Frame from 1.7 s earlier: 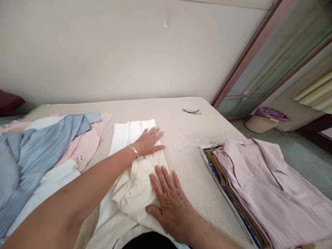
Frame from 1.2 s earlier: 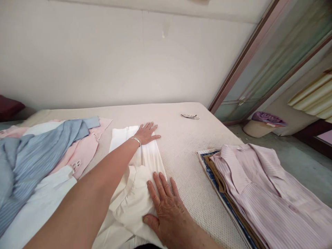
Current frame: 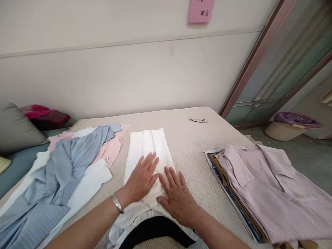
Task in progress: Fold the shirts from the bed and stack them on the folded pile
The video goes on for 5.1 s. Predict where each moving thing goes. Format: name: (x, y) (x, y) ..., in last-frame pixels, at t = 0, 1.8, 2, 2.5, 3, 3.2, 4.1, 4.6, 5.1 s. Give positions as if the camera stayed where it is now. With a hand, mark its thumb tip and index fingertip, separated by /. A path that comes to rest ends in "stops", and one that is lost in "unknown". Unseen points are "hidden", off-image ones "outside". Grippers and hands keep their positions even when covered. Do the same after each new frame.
white shirt with black collar and buttons: (149, 185) (150, 245) (145, 221) (149, 190) (151, 184) (151, 183) (153, 182) (150, 184) (150, 183)
left hand: (153, 170)/(155, 156) outside (101, 209)/(104, 211) (129, 175)/(128, 172) (128, 174)/(126, 173) (124, 171)/(122, 167) (138, 151)/(134, 151) (142, 170)/(140, 159) (118, 218)/(116, 218)

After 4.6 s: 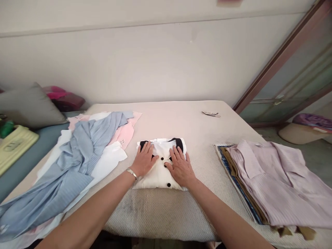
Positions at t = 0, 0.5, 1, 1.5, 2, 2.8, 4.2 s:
white shirt with black collar and buttons: (161, 166) (163, 165) (164, 165) (164, 170) (163, 171) (160, 171) (164, 173)
left hand: (155, 154)/(152, 144) (134, 189)/(132, 189) (139, 182)/(137, 179) (132, 176)/(133, 171) (160, 181)/(156, 165) (140, 165)/(139, 160) (141, 167)/(140, 170)
right hand: (166, 162)/(169, 149) (199, 181)/(202, 182) (196, 187)/(195, 187) (192, 189)/(196, 187) (171, 185)/(171, 166) (170, 178)/(169, 163) (180, 166)/(181, 168)

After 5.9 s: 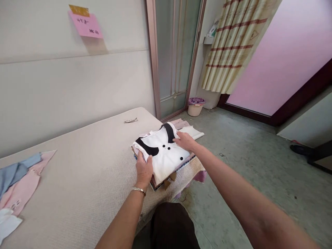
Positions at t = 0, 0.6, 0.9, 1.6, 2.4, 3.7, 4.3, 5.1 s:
right hand: (175, 139)/(177, 138) (157, 136)/(162, 129) (159, 134)/(163, 128) (164, 142)/(166, 135) (158, 139)/(161, 132) (144, 166)/(145, 163) (153, 156)/(152, 155) (154, 153)/(155, 152)

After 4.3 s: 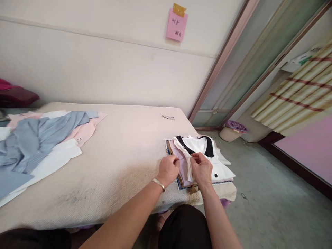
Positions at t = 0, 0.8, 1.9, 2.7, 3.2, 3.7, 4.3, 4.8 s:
white shirt with black collar and buttons: (200, 156) (203, 156) stops
left hand: (177, 161)/(179, 163) (183, 155)/(181, 159) (181, 163)/(180, 169) (173, 146)/(174, 147) (174, 144)/(175, 146) (176, 141)/(177, 140) (178, 146)/(178, 146) (175, 144)/(178, 143)
right hand: (193, 158)/(191, 156) (196, 156)/(195, 155) (197, 158)/(196, 157) (189, 145)/(191, 146) (192, 144)/(192, 146) (187, 155)/(188, 152) (187, 183)/(187, 181) (185, 173)/(187, 172)

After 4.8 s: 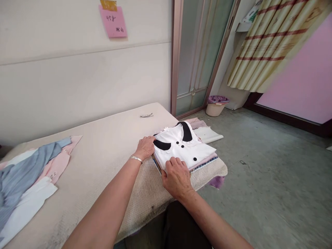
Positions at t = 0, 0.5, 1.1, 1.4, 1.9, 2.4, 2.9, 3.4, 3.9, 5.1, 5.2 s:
left hand: (152, 143)/(156, 141) (156, 149)/(155, 154) (155, 146)/(154, 149) (152, 143)/(152, 146) (174, 139)/(167, 131) (176, 146)/(166, 135) (175, 146)/(166, 135) (175, 146)/(167, 135) (175, 145)/(165, 135) (167, 141)/(161, 134) (167, 142)/(161, 134)
right hand: (165, 170)/(167, 168) (173, 163)/(171, 166) (164, 168)/(169, 169) (171, 174)/(169, 173) (182, 138)/(184, 136) (197, 136)/(200, 135) (197, 136)/(196, 136) (188, 141)/(186, 138) (195, 137)/(192, 136) (195, 131)/(193, 132) (195, 130)/(193, 132)

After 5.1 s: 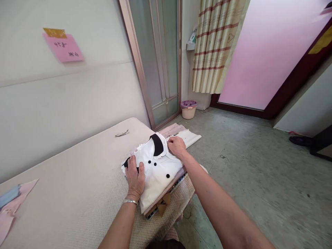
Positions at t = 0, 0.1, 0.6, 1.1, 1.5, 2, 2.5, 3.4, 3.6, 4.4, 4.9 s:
left hand: (141, 163)/(135, 155) (141, 164)/(135, 155) (142, 164)/(136, 156) (140, 164)/(135, 156) (136, 164)/(132, 157) (138, 164)/(135, 157) (138, 164)/(135, 156) (138, 164)/(135, 157) (139, 164)/(135, 157) (164, 147)/(163, 141) (159, 154)/(155, 144)
right hand: (169, 143)/(168, 145) (168, 142)/(168, 144) (165, 141)/(166, 147) (168, 148)/(166, 149) (168, 144)/(167, 146) (170, 149)/(171, 152) (175, 151)/(176, 154) (168, 145)/(170, 150) (165, 145)/(167, 149) (181, 157)/(181, 153) (169, 159)/(171, 149)

